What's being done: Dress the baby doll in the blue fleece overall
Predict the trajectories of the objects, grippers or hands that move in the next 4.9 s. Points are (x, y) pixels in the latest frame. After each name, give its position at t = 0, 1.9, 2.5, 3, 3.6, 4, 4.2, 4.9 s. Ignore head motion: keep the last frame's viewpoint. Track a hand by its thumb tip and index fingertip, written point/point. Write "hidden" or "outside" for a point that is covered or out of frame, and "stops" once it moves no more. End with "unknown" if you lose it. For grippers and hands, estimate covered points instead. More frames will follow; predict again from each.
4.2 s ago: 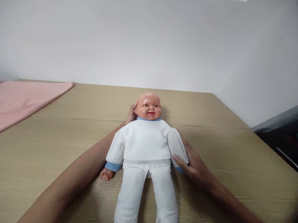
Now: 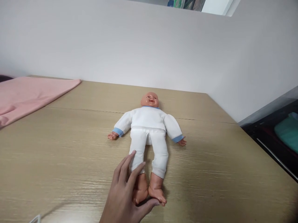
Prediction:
blue fleece overall: hidden hidden outside outside (141, 206) (142, 220) (143, 214) (147, 195)

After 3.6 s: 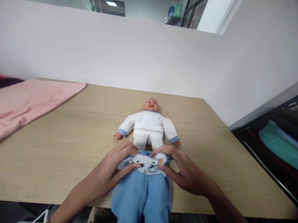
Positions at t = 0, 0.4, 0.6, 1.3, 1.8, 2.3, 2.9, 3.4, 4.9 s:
blue fleece overall: (143, 186) (144, 197) (145, 193) (148, 179) (146, 173) (147, 174) (146, 184) (143, 185) (143, 183)
left hand: (138, 161)/(139, 160) (139, 193)/(141, 169) (134, 198)/(139, 179) (132, 192)/(138, 178) (134, 169)/(143, 168) (131, 164)/(137, 171) (139, 174)/(139, 159) (133, 177)/(131, 172) (134, 184)/(136, 160)
right hand: (159, 164)/(157, 158) (146, 198)/(153, 193) (148, 187)/(146, 182) (149, 164)/(144, 159) (153, 166)/(141, 152) (157, 184)/(140, 158) (146, 171)/(145, 167) (143, 177)/(145, 179) (148, 181)/(141, 165)

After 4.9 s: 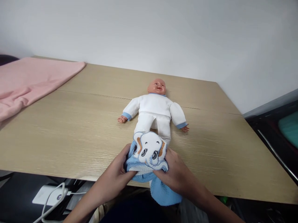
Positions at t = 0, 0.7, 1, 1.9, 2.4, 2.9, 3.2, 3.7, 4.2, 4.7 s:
blue fleece overall: (149, 166) (152, 157) (153, 152) (156, 150) (159, 153) (163, 149) (164, 148) (162, 149) (161, 145) (161, 144)
left hand: (140, 166)/(141, 144) (136, 154)/(137, 146) (135, 147)/(140, 139) (143, 125)/(142, 119) (168, 134)/(160, 131) (162, 146)/(168, 144) (165, 143)/(171, 142) (161, 147)/(166, 147) (159, 143)/(159, 141) (162, 137)/(163, 136)
right hand: (154, 165)/(148, 150) (154, 155)/(149, 146) (155, 149)/(149, 144) (166, 145)/(159, 125) (170, 150)/(175, 148) (178, 154)/(165, 146) (181, 156)/(172, 151) (182, 166)/(161, 148) (175, 145)/(168, 145) (179, 156)/(160, 144)

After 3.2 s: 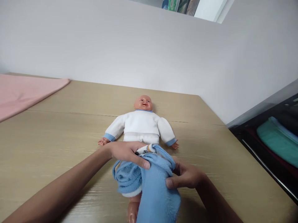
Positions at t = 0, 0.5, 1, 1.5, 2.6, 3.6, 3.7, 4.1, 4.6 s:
blue fleece overall: (149, 177) (148, 178) (147, 173) (147, 171) (146, 170) (150, 184) (152, 187) (150, 201) (151, 195)
left hand: (150, 171)/(158, 168) (145, 178)/(152, 174) (144, 171)/(144, 167) (147, 161)/(150, 159) (156, 162)/(158, 161) (152, 182)/(156, 173) (151, 181)/(153, 171) (145, 186)/(152, 169) (151, 189)/(156, 167)
right hand: (169, 188)/(160, 178) (171, 202)/(148, 176) (163, 171)/(155, 171) (167, 188)/(147, 170) (165, 160)/(157, 157) (163, 183)/(160, 172) (158, 191)/(158, 179) (155, 212)/(157, 200) (164, 197)/(168, 181)

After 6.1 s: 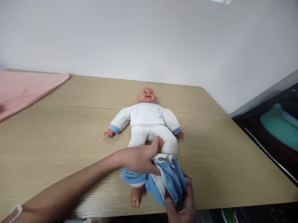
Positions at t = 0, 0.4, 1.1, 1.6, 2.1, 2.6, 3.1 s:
blue fleece overall: (158, 178) (158, 177) (157, 169) (157, 161) (157, 160) (158, 161) (160, 159)
left hand: (159, 175)/(162, 148) (157, 176)/(162, 148) (159, 170)/(160, 154) (159, 163)/(159, 157) (158, 166)/(160, 156) (169, 161)/(162, 158) (164, 165)/(159, 156)
right hand: (166, 187)/(173, 173) (165, 183)/(172, 171) (174, 171)/(177, 165) (173, 165)/(176, 158) (174, 164)/(172, 150) (169, 165)/(175, 155) (178, 169)/(176, 160)

